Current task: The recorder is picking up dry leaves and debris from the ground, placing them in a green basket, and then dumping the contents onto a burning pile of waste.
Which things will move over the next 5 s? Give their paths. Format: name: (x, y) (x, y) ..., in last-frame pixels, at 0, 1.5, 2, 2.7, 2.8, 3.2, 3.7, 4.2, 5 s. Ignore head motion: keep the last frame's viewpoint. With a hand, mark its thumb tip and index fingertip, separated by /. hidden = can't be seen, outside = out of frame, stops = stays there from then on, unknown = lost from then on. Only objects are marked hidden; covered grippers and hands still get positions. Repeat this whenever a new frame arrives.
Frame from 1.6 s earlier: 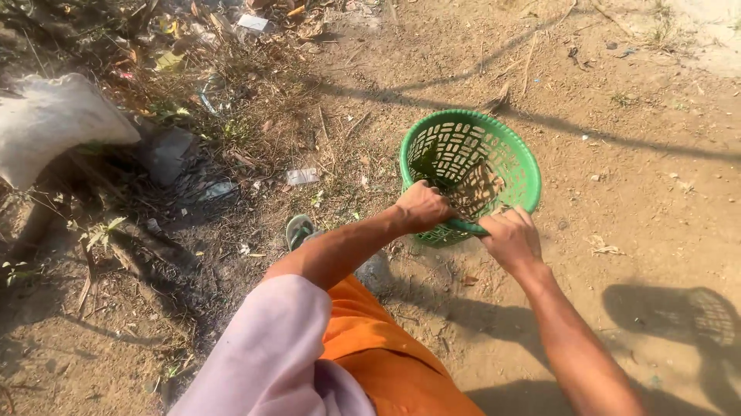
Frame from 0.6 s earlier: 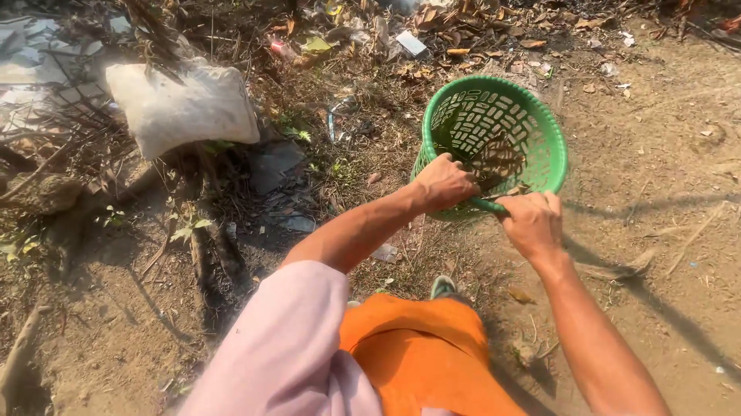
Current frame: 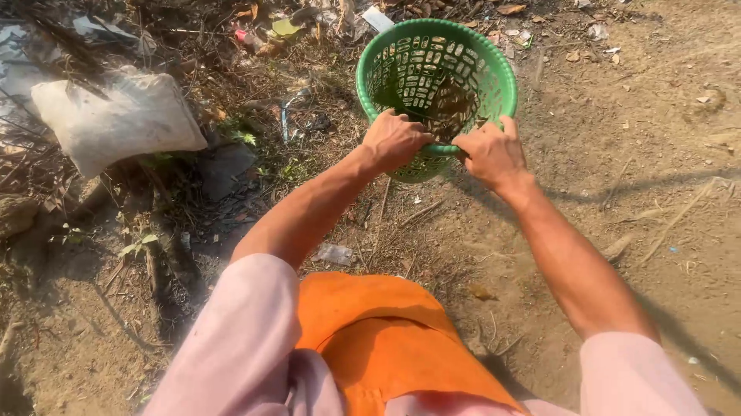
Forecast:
green plastic basket: (435, 95) outside outside outside outside outside outside outside outside
left hand: (421, 147)/(427, 148) outside outside outside outside outside outside outside outside
right hand: (461, 147)/(458, 147) outside outside outside outside outside outside outside outside

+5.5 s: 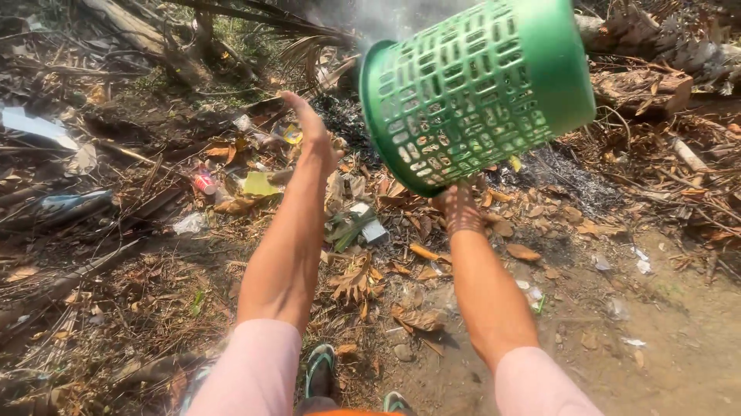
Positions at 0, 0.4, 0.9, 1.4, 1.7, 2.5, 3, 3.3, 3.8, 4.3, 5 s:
green plastic basket: (475, 92) (471, 104) (529, 228) (573, 343) outside outside hidden hidden hidden hidden hidden
left hand: (283, 95)/(297, 105) (287, 93)/(305, 105) (456, 161)/(416, 178) (527, 323)/(528, 314) outside outside unknown
right hand: (479, 133)/(461, 128) (507, 161)/(490, 159) (488, 245)/(494, 246) outside outside outside unknown

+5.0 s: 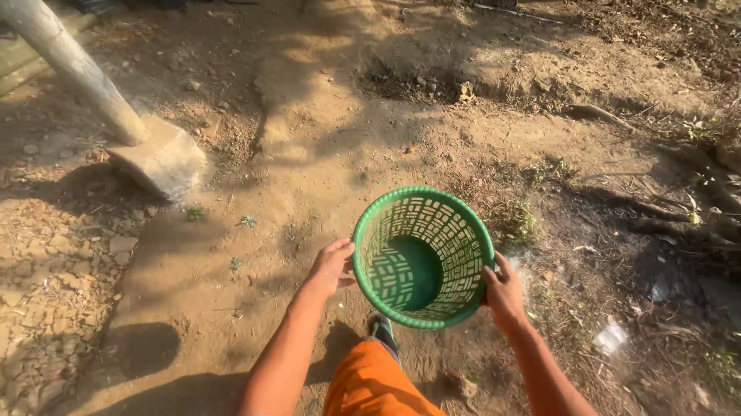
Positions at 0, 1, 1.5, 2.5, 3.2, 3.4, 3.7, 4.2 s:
green plastic basket: (421, 258) (354, 60) (329, 0) outside outside outside outside outside
left hand: (350, 245)/(354, 242) (306, 54)/(308, 57) (289, 4)/(288, 8) outside outside outside outside outside
right hand: (484, 267)/(490, 250) (398, 59)/(401, 54) outside outside outside outside outside outside

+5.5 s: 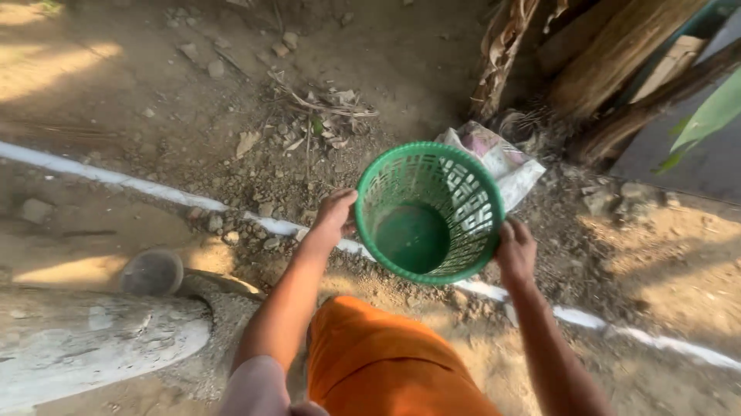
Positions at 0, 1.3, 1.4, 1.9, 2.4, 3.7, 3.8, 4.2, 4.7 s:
green plastic basket: (428, 214) (326, 144) (337, 139) (386, 80) (422, 50) (344, 15) (337, 27) (341, 93) (351, 135)
left hand: (354, 192)/(360, 190) (264, 132)/(271, 135) (273, 124)/(280, 128) (332, 81)/(334, 84) (375, 38)/(376, 41) (327, 37)/(326, 40) (319, 50)/(319, 52) (335, 117)/(333, 121) (364, 152)/(361, 157)
right hand: (507, 226)/(503, 218) (380, 135)/(379, 134) (388, 126)/(386, 126) (435, 62)/(432, 62) (468, 33)/(466, 34) outside outside (342, 50)/(339, 55) (340, 101)/(337, 106)

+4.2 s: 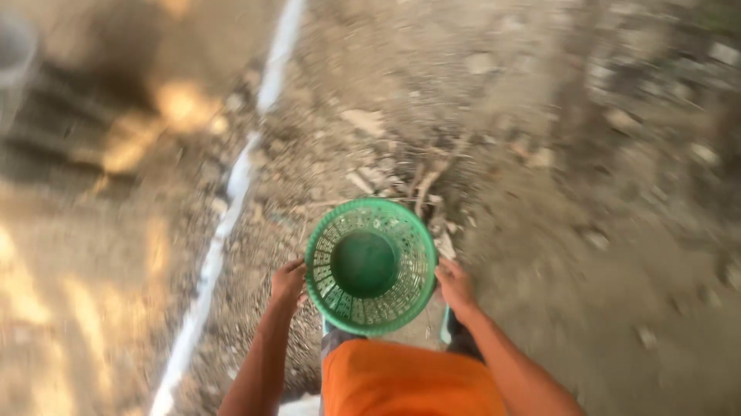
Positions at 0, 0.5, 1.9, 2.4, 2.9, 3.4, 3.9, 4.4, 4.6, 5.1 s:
green plastic basket: (370, 266) (352, 269) (323, 257) stops
bunch of long dried banana leaves: (426, 188) (426, 188) (426, 188) (426, 188) (426, 188) (426, 188) (435, 216) (450, 217) (452, 217) (453, 200)
left hand: (303, 264)/(306, 259) (309, 295)/(307, 289) (339, 229)/(321, 226) (430, 240)/(421, 232) (432, 262)/(426, 264) (430, 269)/(418, 272) (410, 281)/(397, 286) (425, 260)/(427, 270) (428, 267)/(428, 270) (404, 253)/(398, 250)
right hand: (436, 269)/(437, 260) (395, 254)/(396, 247) (410, 234)/(409, 239) (443, 249)/(443, 251) (443, 255)/(442, 256) (436, 253)/(436, 252) (430, 254)/(430, 258) (445, 260)/(444, 266) (447, 257)/(447, 262) (465, 248)/(470, 246)

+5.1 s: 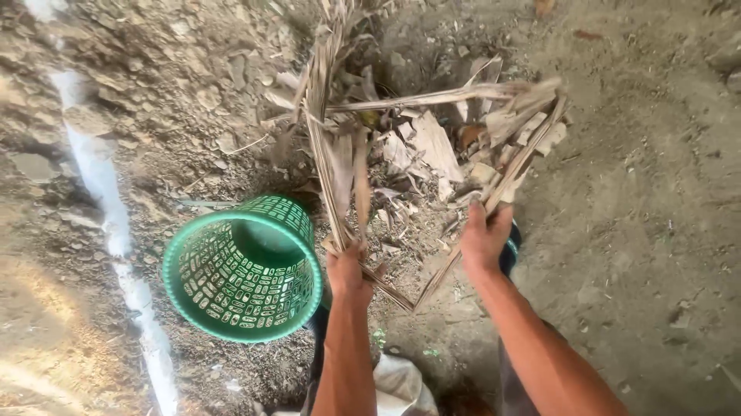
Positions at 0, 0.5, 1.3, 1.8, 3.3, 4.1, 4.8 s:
bunch of long dried banana leaves: (417, 150) (424, 127) (452, 142) (464, 142) (456, 22) outside (96, 67)
left hand: (360, 246)/(349, 238) (367, 230)/(347, 220) (377, 215)/(372, 223) (356, 218)/(349, 206) (250, 61)/(217, 53) (430, 86)/(396, 45) (184, 82)/(211, 100)
right hand: (473, 204)/(482, 197) (427, 201)/(438, 192) (413, 222)/(407, 206) (442, 221)/(425, 206) (494, 193)/(488, 179) (356, 125)/(364, 59) (352, 286)/(356, 271)

